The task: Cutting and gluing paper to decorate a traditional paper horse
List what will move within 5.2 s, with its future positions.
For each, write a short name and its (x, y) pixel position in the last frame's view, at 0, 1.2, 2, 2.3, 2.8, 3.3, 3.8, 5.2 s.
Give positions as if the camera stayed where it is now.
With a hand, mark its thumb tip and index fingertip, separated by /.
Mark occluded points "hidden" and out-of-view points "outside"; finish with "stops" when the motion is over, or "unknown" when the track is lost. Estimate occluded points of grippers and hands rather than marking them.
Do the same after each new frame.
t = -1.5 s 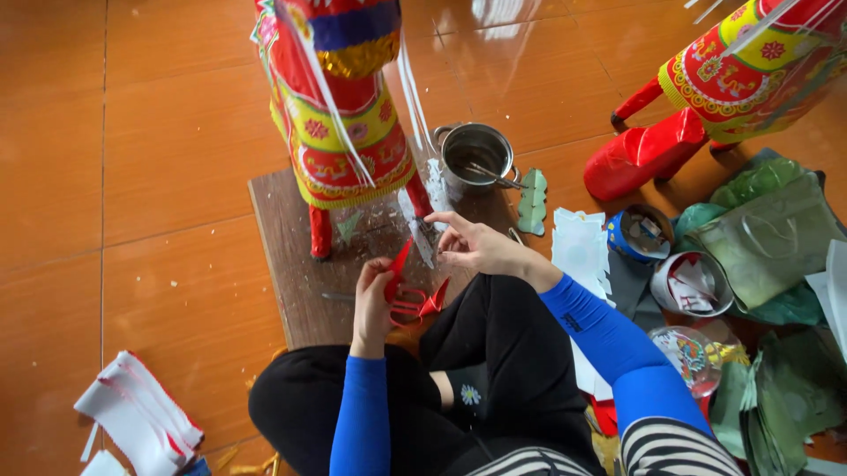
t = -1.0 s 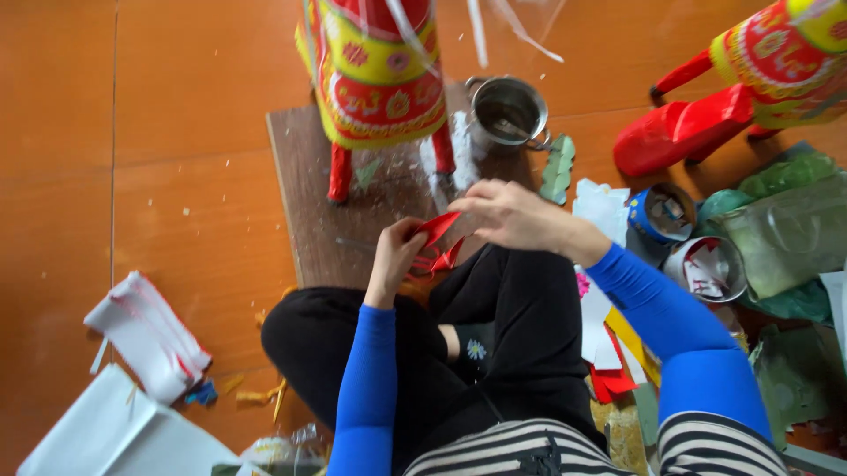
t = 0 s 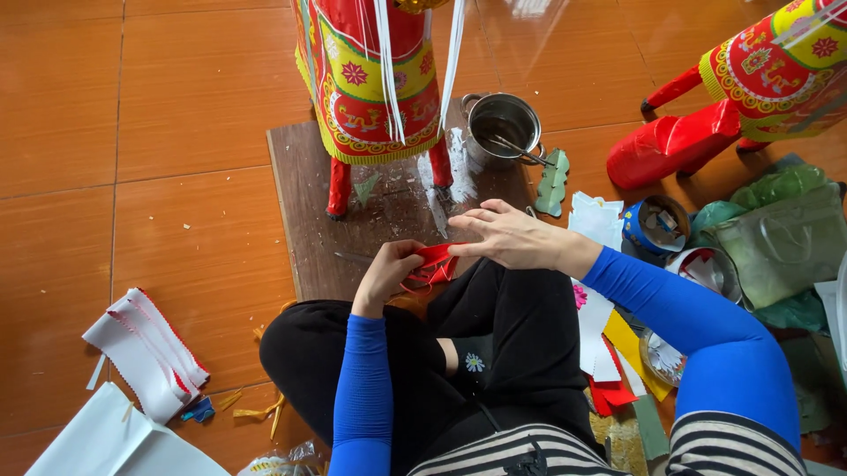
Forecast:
red pointed paper ear: (434, 253) (427, 234) (433, 250) (431, 249) (426, 242) (437, 242) stops
small gold foil strip: hidden (478, 225) (463, 260) (462, 261) (455, 246) (461, 247) (450, 252) (450, 250)
left hand: (419, 261)/(429, 256) (427, 242)/(451, 234) (431, 253)/(454, 255) (429, 251)/(452, 255) (424, 249)/(445, 247) (438, 253)/(451, 252) stops
right hand: (478, 252)/(450, 250) (477, 217)/(468, 206) (465, 260)/(454, 226) (462, 266)/(450, 243) (459, 259)/(452, 244) (457, 251)/(450, 244) (454, 253)/(451, 250) (459, 252)/(459, 251)

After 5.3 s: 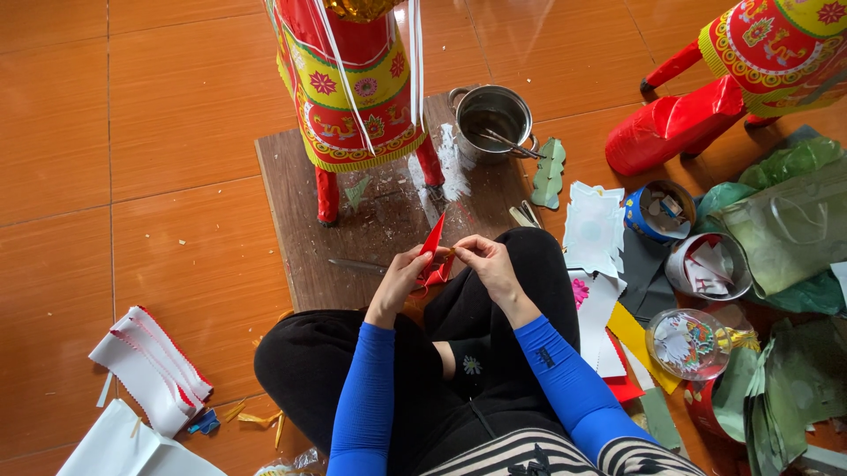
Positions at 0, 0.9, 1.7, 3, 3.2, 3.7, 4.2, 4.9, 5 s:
red pointed paper ear: (431, 243) (426, 241) (431, 246) (452, 255) (455, 253) (452, 257) stops
left hand: (431, 260)/(447, 258) (423, 246)/(432, 242) (429, 252)/(432, 236) (451, 278)/(455, 261) (449, 278)/(452, 266) (445, 271)/(451, 267) (444, 268)/(449, 264) (442, 263)/(445, 261) (443, 261)/(445, 259)
right hand: (454, 252)/(454, 250) (460, 248)/(459, 248) (462, 247)/(462, 246) (455, 257)/(477, 207) (453, 258)/(472, 207) (453, 261)/(469, 211) (452, 259)/(470, 210) (455, 255)/(476, 211) (455, 255)/(478, 208)

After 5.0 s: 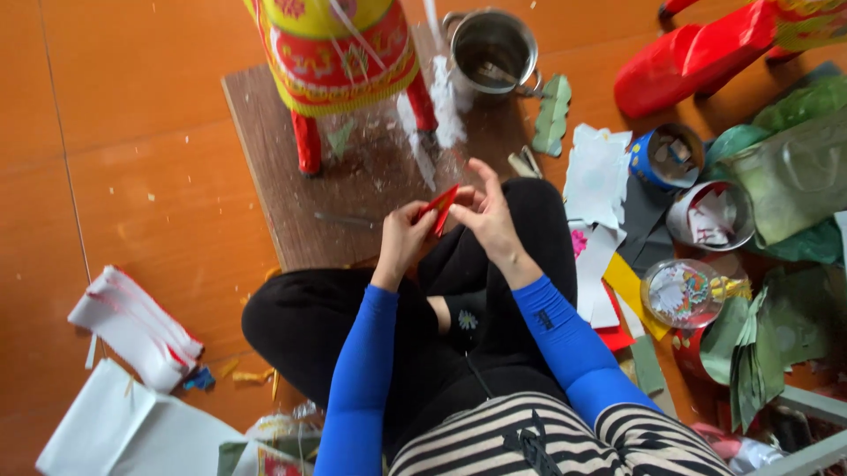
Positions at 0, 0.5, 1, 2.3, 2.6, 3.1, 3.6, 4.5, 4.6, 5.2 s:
red pointed paper ear: (439, 208) (444, 209) (448, 210) (434, 204) (434, 210) (429, 212) (406, 212) (322, 215) (322, 213) (328, 217)
red pointed paper ear: (435, 225) (435, 225) (435, 225) (435, 225) (435, 225) (435, 225) (432, 221) (341, 211) (340, 208) (348, 210)
wooden glue stick: (506, 78) (506, 78) (506, 78) (506, 78) (506, 78) (506, 78) (506, 78) (483, 73) (482, 73) (472, 80)
left hand: (435, 216)/(438, 213) (439, 217)/(442, 216) (436, 224)/(446, 218) (424, 214)/(421, 190) (433, 238)/(446, 215) (427, 230)/(438, 221) (413, 239)/(418, 238) (355, 237)/(350, 241) (353, 236)/(347, 234) (359, 237)/(355, 243)
right hand: (448, 209)/(472, 157) (449, 209)/(468, 160) (460, 204)/(475, 160) (452, 181)/(450, 175) (442, 190)/(438, 170) (449, 174)/(446, 160) (443, 194)/(436, 178) (479, 110)/(477, 106) (491, 106)/(490, 101) (488, 114)/(474, 100)

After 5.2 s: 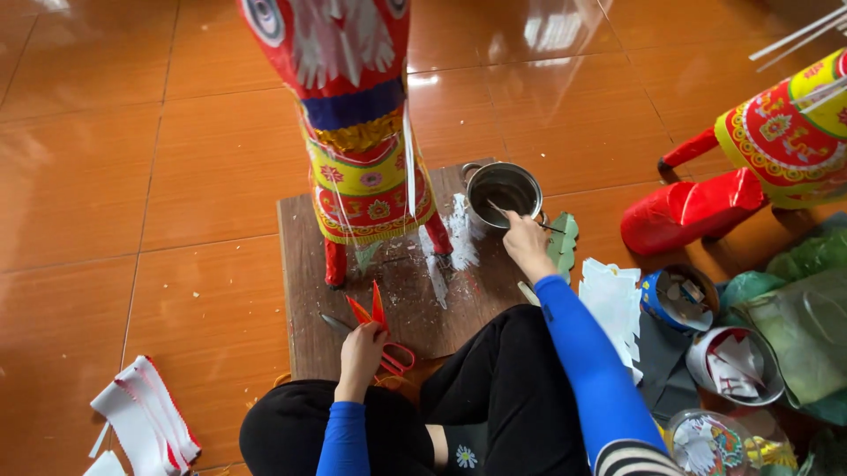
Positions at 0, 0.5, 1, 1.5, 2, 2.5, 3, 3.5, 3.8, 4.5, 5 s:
red pointed paper ear: (360, 312) (361, 305) (362, 303) (362, 304) (363, 285) stops
red pointed paper ear: (379, 307) (379, 300) (378, 298) (376, 299) hidden hidden hidden (346, 278) (350, 277) (353, 281) (381, 289)
wooden glue stick: (503, 212) (499, 210) (490, 221) (491, 219) (454, 291) (410, 319) (418, 312) (414, 317) (422, 322) (505, 195) (513, 217)
left hand: (386, 335)/(382, 339) (388, 327)/(383, 331) (388, 325)/(384, 331) (387, 322)/(384, 328) (369, 296)/(378, 298) (371, 298)/(379, 295) (363, 296)/(375, 295) (364, 299)/(377, 304) (369, 301)/(379, 309) (366, 302)/(376, 308) (377, 309)/(381, 307)
right hand: (517, 229)/(505, 215) (516, 247)/(515, 230) (514, 249)/(509, 238) (512, 243)/(500, 234) (503, 307)/(489, 306) (473, 333)/(460, 321) (483, 330)/(468, 319) (474, 328)/(461, 319) (473, 333)/(460, 322) (522, 210)/(518, 206) (439, 234)/(432, 206)

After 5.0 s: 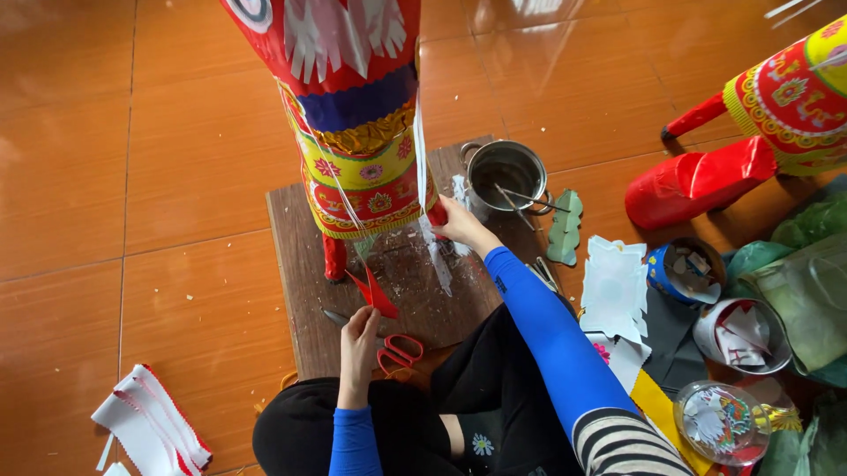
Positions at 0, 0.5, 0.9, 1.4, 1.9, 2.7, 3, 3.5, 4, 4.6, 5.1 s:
red pointed paper ear: (363, 290) (367, 291) (368, 291) (375, 299) (405, 318) stops
red pointed paper ear: (380, 294) (384, 295) (385, 296) (388, 301) (416, 320) stops
red and yellow paper horse: (357, 139) (355, 146) (351, 150) (320, 172) (354, 178) (348, 178) (343, 184) stops
left hand: (376, 314)/(380, 310) (380, 316)/(385, 314) (380, 317)/(387, 316) (384, 318)/(389, 317) (414, 341)/(413, 347) stops
right hand: (435, 230)/(426, 201) (430, 229)/(424, 203) (430, 236)/(426, 209) (425, 258)/(427, 239) (441, 274)/(441, 256) (440, 283)/(449, 249) (458, 293)/(467, 267) (451, 305)/(450, 288) stops

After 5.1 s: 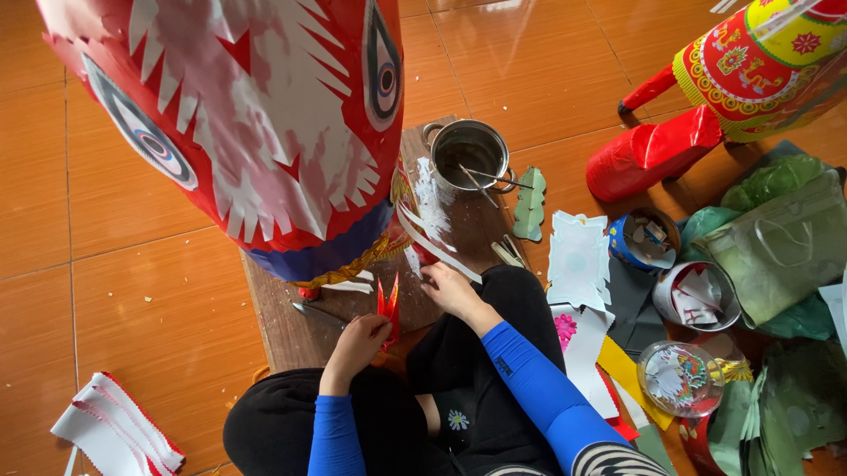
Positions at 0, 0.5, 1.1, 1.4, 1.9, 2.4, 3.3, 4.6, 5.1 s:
red pointed paper ear: (381, 303) (381, 302) (380, 303) (380, 303) (379, 306) (381, 306) (160, 329) hidden hidden
red pointed paper ear: (393, 305) (393, 305) (392, 304) (392, 304) (392, 304) (402, 302) (532, 164) hidden hidden
left hand: (391, 326)/(391, 329) (393, 324)/(392, 330) (392, 325)/(391, 330) (391, 323)/(389, 333) (392, 325)/(391, 331) (398, 335)/(399, 336) (201, 351)/(186, 317) outside outside
right hand: (423, 287)/(421, 272) (422, 287)/(421, 272) (421, 287)/(420, 273) (422, 287)/(420, 273) (423, 283)/(422, 279) (406, 332)/(395, 320) (515, 182)/(525, 184) outside unknown

